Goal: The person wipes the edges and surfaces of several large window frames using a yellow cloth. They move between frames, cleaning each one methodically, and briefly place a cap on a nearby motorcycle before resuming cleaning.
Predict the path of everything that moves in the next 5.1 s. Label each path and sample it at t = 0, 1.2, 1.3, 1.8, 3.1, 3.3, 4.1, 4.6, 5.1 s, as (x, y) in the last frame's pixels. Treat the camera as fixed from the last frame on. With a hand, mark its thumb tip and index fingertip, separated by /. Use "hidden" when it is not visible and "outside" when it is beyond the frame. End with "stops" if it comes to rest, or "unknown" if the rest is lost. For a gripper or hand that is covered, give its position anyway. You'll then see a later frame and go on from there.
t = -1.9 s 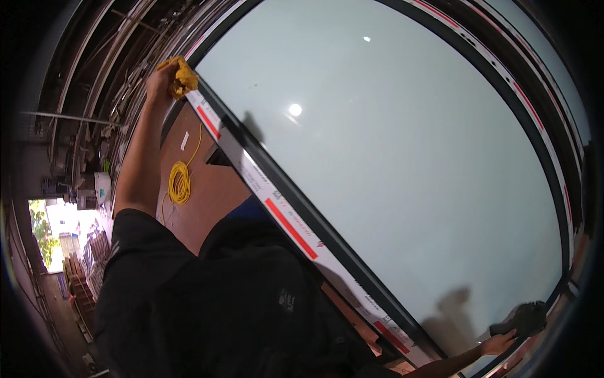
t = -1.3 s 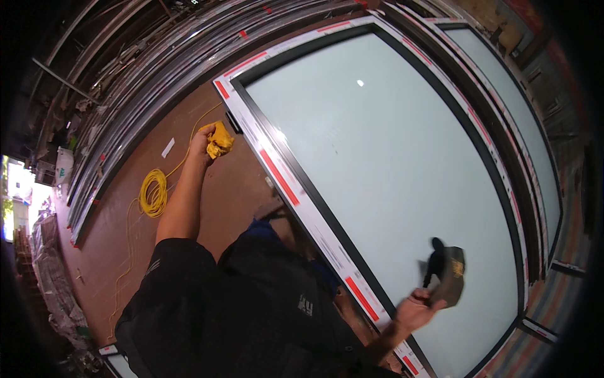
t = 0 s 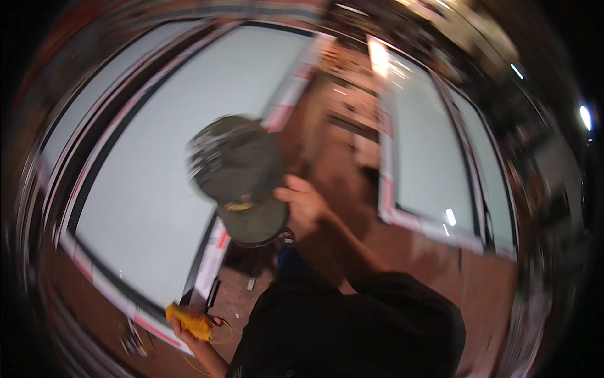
dark olive baseball cap: (241, 178) (469, 334) (463, 338) (423, 373) (507, 288) (512, 280) (516, 223) (513, 193) (507, 189)
yellow cloth: (192, 322) hidden hidden (475, 272) (498, 256) (495, 252) (501, 208) (496, 207) (492, 170)
left hand: (169, 316)/(177, 304) (323, 314)/(318, 316) (346, 304)/(341, 305) (480, 272)/(476, 270) (501, 255)/(497, 254) (497, 249)/(494, 248) (502, 204)/(500, 205) (495, 202)/(493, 204) (492, 167)/(489, 168)
right hand: (278, 190)/(270, 183) (466, 345)/(463, 346) (462, 351)/(458, 354) (425, 374)/(418, 376) (498, 302)/(496, 305) (515, 283)/(513, 285) (511, 245)/(510, 247) (514, 195)/(514, 195) (508, 191)/(508, 192)

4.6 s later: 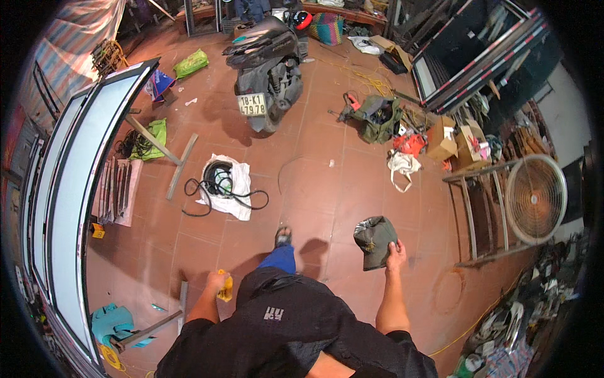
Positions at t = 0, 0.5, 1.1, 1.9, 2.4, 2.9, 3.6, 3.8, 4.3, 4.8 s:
dark olive baseball cap: (375, 240) (380, 218) (377, 72) outside outside outside outside outside outside hidden
yellow cloth: (226, 286) (251, 180) (284, 154) (295, 111) (315, 97) hidden hidden hidden (331, 85) (314, 76)
left hand: (229, 274)/(223, 277) (257, 169)/(249, 174) (285, 141)/(278, 151) (291, 104)/(290, 110) (309, 92)/(307, 99) (327, 93)/(325, 100) (327, 65)/(329, 68) (326, 66)/(329, 69) (319, 83)/(321, 88) (303, 74)/(307, 79)
right hand: (391, 244)/(396, 239) (394, 216)/(397, 218) (392, 73)/(390, 76) outside outside (306, 3)/(303, 3) outside outside outside (304, 32)/(303, 34)

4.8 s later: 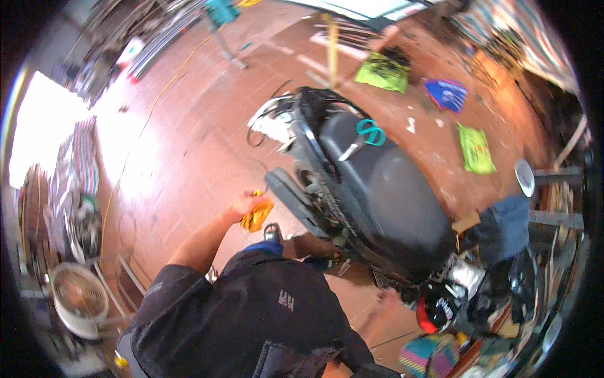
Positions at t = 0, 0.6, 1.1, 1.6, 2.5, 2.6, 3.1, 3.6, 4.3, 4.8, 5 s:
yellow cloth: (257, 214) (193, 194) (174, 209) (165, 177) (153, 93) (151, 95) (163, 38) (195, 9) outside outside outside
left hand: (263, 199)/(262, 205) (191, 184)/(196, 186) (172, 198)/(174, 202) (161, 171)/(164, 177) (153, 89)/(153, 92) (156, 88)/(155, 91) (164, 34)/(164, 36) (187, 28)/(185, 31) outside outside outside
right hand: (395, 293)/(395, 292) (287, 199)/(289, 201) (263, 139)/(263, 143) (183, 80)/(185, 83) (204, 36)/(205, 37) (204, 28)/(205, 29) (203, 39)/(201, 42) outside outside outside outside

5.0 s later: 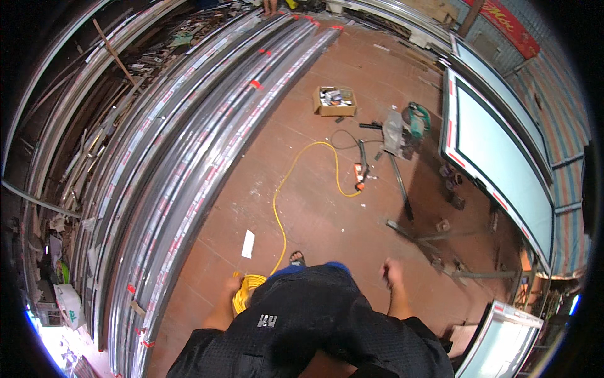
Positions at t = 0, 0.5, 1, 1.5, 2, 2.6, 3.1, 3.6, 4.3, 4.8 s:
yellow cloth: (238, 286) (246, 184) (238, 133) (263, 53) (321, 32) (374, 21) (424, 24) (443, 32) (460, 42) (458, 42)
left hand: (243, 276)/(241, 280) (250, 171)/(245, 179) (243, 129)/(235, 133) (266, 48)/(263, 52) (290, 44)/(285, 45) (378, 18)/(379, 22) (426, 22)/(427, 25) (447, 31)/(448, 33) (461, 43)/(462, 47) (457, 43)/(456, 48)
right hand: (389, 259)/(384, 267) (359, 173)/(357, 179) (343, 78)/(344, 82) (333, 107)/(333, 110) (363, 39)/(361, 43) (374, 63)/(372, 65) (421, 22)/(426, 26) (447, 36)/(446, 38) (454, 35)/(457, 35) (457, 38)/(462, 41)

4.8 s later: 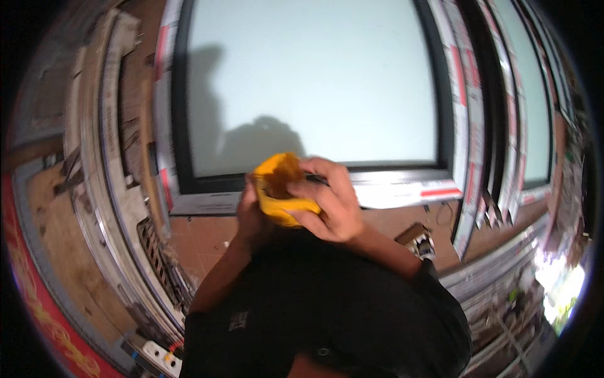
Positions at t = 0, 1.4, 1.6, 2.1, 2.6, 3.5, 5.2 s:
yellow cloth: (283, 189) (200, 166) (210, 176) (389, 172) (219, 179) (322, 172) (385, 24)
left hand: (258, 180)/(280, 172) (193, 173)/(198, 156) (202, 180)/(210, 168) (364, 172)/(366, 170) (220, 182)/(222, 174) (328, 178)/(334, 169) (400, 7)/(397, 13)
right hand: (294, 211)/(296, 183) (441, 170)/(441, 165) (443, 174)/(443, 170) (440, 173)/(441, 169) (448, 174)/(450, 169) (453, 195)/(453, 190) (448, 192)/(455, 191)

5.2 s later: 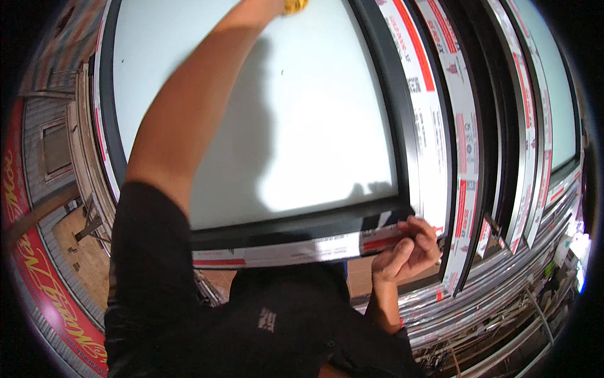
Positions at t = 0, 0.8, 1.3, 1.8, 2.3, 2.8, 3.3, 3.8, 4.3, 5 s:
yellow cloth: (294, 6) (402, 189) outside (324, 47) (411, 201) (276, 219) (178, 241) (301, 219) (368, 206) (164, 236)
left hand: outside (385, 197)/(389, 188) outside (350, 25)/(336, 25) (390, 200)/(392, 194) (259, 220)/(267, 214) (165, 236)/(164, 233) (281, 221)/(285, 211) (343, 199)/(345, 193) (160, 227)/(162, 227)
right hand: (409, 240)/(423, 235) (397, 236)/(415, 235) (389, 238)/(403, 236) (393, 250)/(408, 244) (415, 243)/(426, 239) (443, 215)/(448, 211) (463, 202)/(466, 199) (449, 239)/(452, 234) (455, 229)/(455, 223) (234, 256)/(240, 253)

